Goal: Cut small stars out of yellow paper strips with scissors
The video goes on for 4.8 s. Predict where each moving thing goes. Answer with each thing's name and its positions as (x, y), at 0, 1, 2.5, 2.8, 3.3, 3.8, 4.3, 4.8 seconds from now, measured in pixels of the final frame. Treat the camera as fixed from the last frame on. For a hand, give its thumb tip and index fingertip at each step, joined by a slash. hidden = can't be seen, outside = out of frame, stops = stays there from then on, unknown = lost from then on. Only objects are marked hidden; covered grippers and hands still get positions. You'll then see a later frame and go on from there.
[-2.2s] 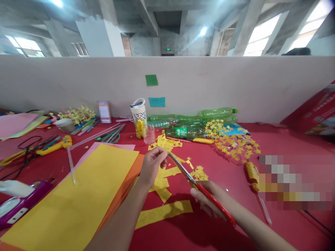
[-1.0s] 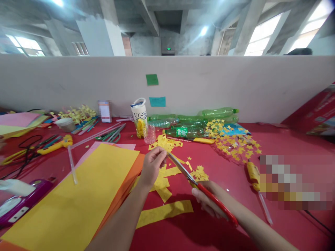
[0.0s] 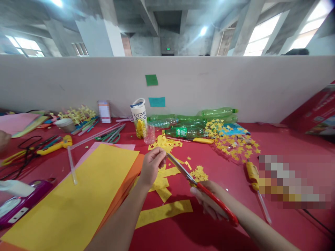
red and yellow handled scissors: (196, 183) (195, 182) (216, 163) (220, 162) (222, 159) (221, 160) (218, 161) (213, 163)
small yellow paper scrap: (166, 151) (175, 149) (194, 160) (189, 154) (167, 142) hidden hidden hidden
left hand: (165, 152)/(166, 159) (169, 154)/(170, 161) (189, 173)/(193, 174) (184, 168)/(190, 167) (165, 154)/(167, 153) (168, 156)/(172, 157) (185, 164)/(194, 159) (170, 174)/(169, 173)
right hand: (190, 189)/(202, 202) (190, 186)/(198, 202) (204, 168)/(211, 180) (208, 165)/(212, 178) (211, 161)/(214, 174) (209, 162)/(216, 178) (208, 166)/(214, 177) (204, 169)/(211, 179)

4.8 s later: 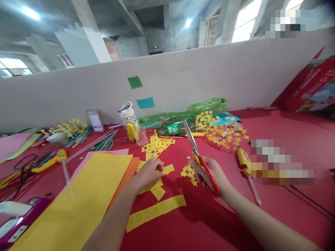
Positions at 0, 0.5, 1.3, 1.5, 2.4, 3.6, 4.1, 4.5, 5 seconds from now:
red and yellow handled scissors: (199, 156) (194, 160) (193, 162) (193, 161) (194, 162) (192, 162) (193, 162) (186, 175) (185, 180)
wide yellow paper strip: hidden hidden (146, 172) (146, 172) (147, 172) (168, 179) (173, 189) (151, 172) (152, 177)
left hand: (163, 173)/(161, 172) (166, 172)/(164, 167) (148, 155)/(147, 146) (143, 168)/(144, 164) (145, 170)/(147, 165) (168, 172)/(165, 165) (181, 174)/(185, 179) (154, 153)/(156, 158) (157, 156)/(158, 159)
right hand: (190, 164)/(198, 172) (187, 169)/(194, 175) (186, 169)/(195, 175) (186, 168)/(196, 174) (186, 169)/(195, 174) (185, 169)/(193, 179) (184, 171)/(192, 181) (179, 184)/(192, 188) (177, 186)/(191, 195)

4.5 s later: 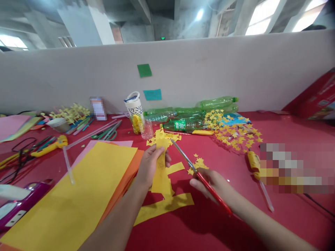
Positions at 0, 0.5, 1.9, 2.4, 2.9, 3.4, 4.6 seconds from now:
wide yellow paper strip: (161, 167) (162, 173) (161, 173) (161, 173) (163, 172) (167, 175) (178, 172)
left hand: (165, 147)/(166, 153) (169, 151)/(169, 155) (168, 151)/(168, 155) (168, 151)/(168, 155) (167, 150)/(169, 155) (168, 152)/(170, 152) (171, 153)/(172, 154)
right hand: (190, 182)/(203, 188) (189, 185)/(203, 195) (188, 180)/(199, 194) (187, 183)/(199, 194) (187, 184)/(199, 194) (188, 182)/(197, 195) (187, 184)/(201, 200)

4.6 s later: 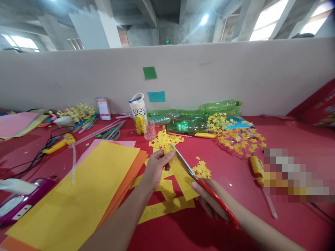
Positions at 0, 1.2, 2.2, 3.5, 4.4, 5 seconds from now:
red and yellow handled scissors: (198, 180) (200, 175) (196, 180) (199, 176) (213, 167) (198, 176)
wide yellow paper strip: (181, 174) (171, 154) (164, 154) (167, 180) (189, 166) (148, 152)
left hand: (174, 154)/(175, 156) (176, 157)/(176, 164) (161, 147)/(168, 150) (169, 181)/(169, 176) (192, 172)/(192, 180) (167, 150)/(168, 162)
right hand: (189, 186)/(203, 203) (192, 176)/(200, 192) (188, 184)/(198, 199) (189, 182)/(199, 192) (198, 178)/(204, 185) (194, 186)/(206, 196)

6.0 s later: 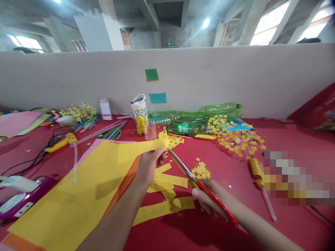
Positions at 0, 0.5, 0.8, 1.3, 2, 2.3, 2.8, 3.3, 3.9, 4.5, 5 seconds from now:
wide yellow paper strip: (142, 149) (145, 149) (145, 149) (144, 148) (144, 147) (146, 161) (153, 172) (154, 173) (156, 175) (154, 173) (147, 143)
left hand: (163, 150)/(165, 157) (163, 149)/(165, 158) (164, 150)/(165, 160) (165, 150)/(164, 160) (164, 150)/(163, 160) (167, 150)/(170, 161) (169, 151)/(173, 159) (169, 152)/(173, 156) (171, 152)/(176, 160) (171, 152)/(175, 158) (165, 149)/(166, 154)
right hand: (189, 190)/(204, 203) (192, 187)/(197, 201) (192, 187)/(196, 200) (191, 184)/(200, 200) (191, 184)/(200, 200) (192, 183)/(198, 199) (187, 189)/(190, 206) (188, 188)/(191, 204) (189, 187)/(191, 204) (190, 183)/(195, 203) (190, 182)/(197, 200)

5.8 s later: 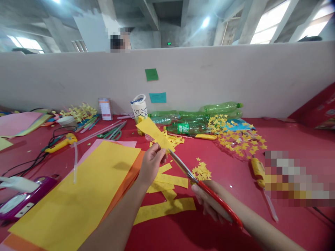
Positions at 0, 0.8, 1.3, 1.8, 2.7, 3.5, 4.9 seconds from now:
red and yellow handled scissors: (197, 181) (197, 182) (197, 183) (197, 183) (196, 183) (196, 183) (219, 165)
wide yellow paper strip: (155, 134) (166, 131) (164, 131) (163, 131) (166, 140) (164, 140) (156, 138)
left hand: (166, 149)/(166, 156) (165, 149)/(165, 143) (165, 149)/(166, 141) (165, 149)/(166, 141) (165, 149)/(165, 140) (164, 149)/(164, 139) (159, 148)/(156, 136)
right hand: (192, 184)/(201, 202) (190, 186)/(200, 202) (190, 188)/(200, 203) (191, 186)/(198, 202) (190, 189)/(200, 203) (188, 185)/(201, 201) (262, 152)/(260, 153)

